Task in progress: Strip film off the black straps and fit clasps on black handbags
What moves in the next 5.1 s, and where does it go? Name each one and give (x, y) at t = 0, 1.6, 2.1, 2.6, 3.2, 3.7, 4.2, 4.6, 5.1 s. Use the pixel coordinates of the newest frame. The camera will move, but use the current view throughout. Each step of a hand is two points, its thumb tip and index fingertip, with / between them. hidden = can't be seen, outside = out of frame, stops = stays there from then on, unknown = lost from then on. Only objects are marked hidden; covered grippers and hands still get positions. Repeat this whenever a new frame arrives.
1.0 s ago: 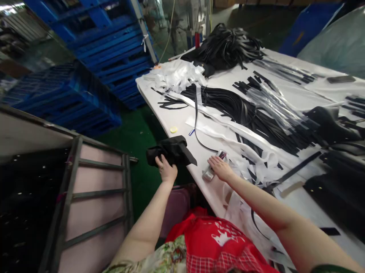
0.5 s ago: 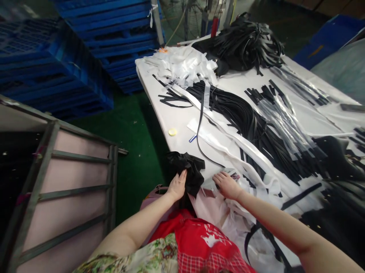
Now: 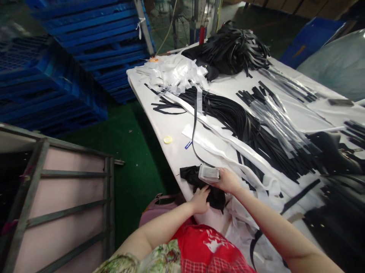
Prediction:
crumpled black cloth: (204, 187) (218, 202) (218, 202) hidden hidden hidden hidden hidden hidden
small silver-grey case: (209, 174) (212, 185) (212, 185) hidden hidden hidden hidden hidden hidden
right hand: (213, 184)/(214, 172) outside outside outside outside outside outside outside outside

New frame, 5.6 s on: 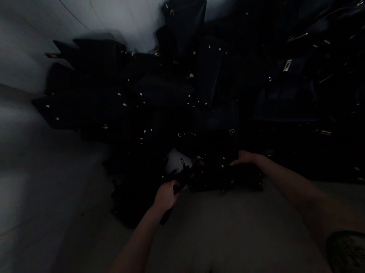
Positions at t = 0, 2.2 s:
black handbag with gold clasp: (177, 186) (199, 181)
right hand: (232, 165)/(232, 155) (228, 139)/(234, 127)

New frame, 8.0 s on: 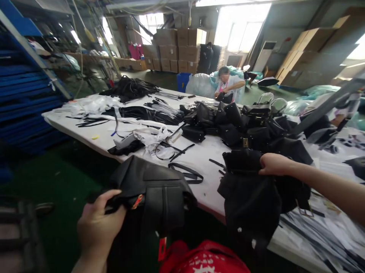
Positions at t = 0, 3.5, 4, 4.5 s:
black handbag with gold clasp: (251, 201) (259, 191) (261, 194) (256, 188)
right hand: (261, 172)/(267, 172) (245, 184)/(244, 184) unknown

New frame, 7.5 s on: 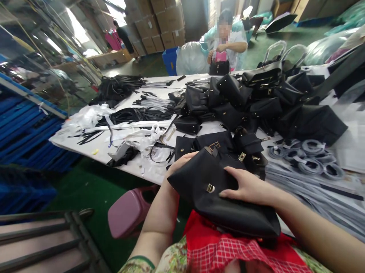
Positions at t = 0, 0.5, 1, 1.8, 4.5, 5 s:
black handbag with gold clasp: (222, 193) (255, 203) (254, 210) (248, 216) hidden (253, 171)
left hand: (202, 158)/(201, 159) (227, 191)/(223, 192) (231, 195)/(231, 192) (224, 200)/(221, 198) (219, 169)/(216, 171) (241, 188)/(240, 182)
right hand: (222, 189)/(222, 171) (237, 183)/(238, 183) (234, 189)/(243, 188) (230, 193)/(239, 191) unknown

